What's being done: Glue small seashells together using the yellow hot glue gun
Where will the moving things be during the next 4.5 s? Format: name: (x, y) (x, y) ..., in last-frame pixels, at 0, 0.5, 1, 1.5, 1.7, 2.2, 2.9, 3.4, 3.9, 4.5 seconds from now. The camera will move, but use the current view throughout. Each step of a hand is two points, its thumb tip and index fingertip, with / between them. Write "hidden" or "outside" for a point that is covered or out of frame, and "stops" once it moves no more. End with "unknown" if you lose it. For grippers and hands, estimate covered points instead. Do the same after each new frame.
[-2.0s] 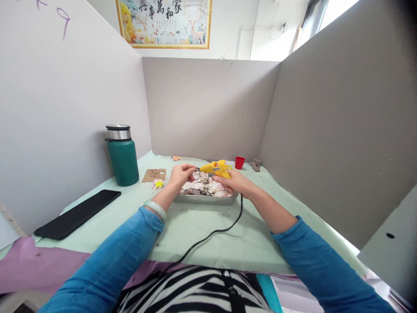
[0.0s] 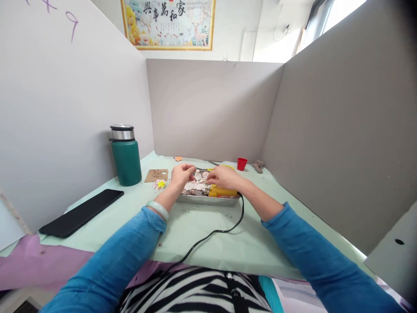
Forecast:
small dark seashell piece: (196, 168) (195, 167) (198, 169) (202, 170) stops
left hand: (196, 169)/(195, 169) (194, 168)/(193, 168) (198, 168)/(197, 169) (203, 171)/(202, 172) (204, 172)/(202, 173) (203, 172)/(202, 173) (204, 173)/(203, 173) (201, 168)/(198, 169) (203, 169)/(200, 170) (203, 168)/(202, 171)
right hand: (209, 182)/(210, 184) (204, 191)/(203, 189) (211, 176)/(208, 177) (209, 172)/(207, 173) (208, 172)/(206, 174) (207, 173)/(208, 177) (207, 174)/(209, 179) (210, 170)/(208, 172) stops

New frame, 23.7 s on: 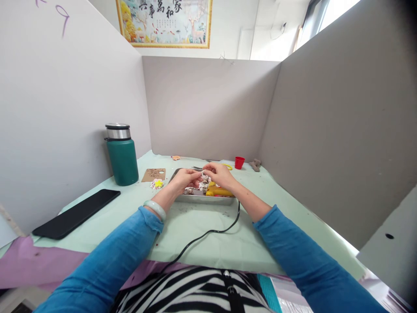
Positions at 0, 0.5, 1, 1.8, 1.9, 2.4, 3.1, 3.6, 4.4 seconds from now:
yellow hot glue gun: (216, 190) (216, 190) (213, 188) (218, 165) (218, 165) (217, 164) (213, 167) (215, 165) (211, 169)
left hand: (205, 173)/(202, 177) (199, 171)/(198, 175) (195, 171)/(195, 173) (197, 182)/(199, 180) (197, 184)/(200, 183) (198, 192)/(198, 189) (210, 179)/(207, 176) (209, 175)/(206, 176) (207, 179)/(204, 180)
right hand: (206, 171)/(204, 171) (212, 183)/(216, 182) (218, 193)/(220, 189) (214, 174)/(218, 174) (214, 175)/(218, 174) (214, 174)/(217, 174) (209, 178)/(211, 175) (212, 178)/(213, 173) (208, 182)/(209, 175)

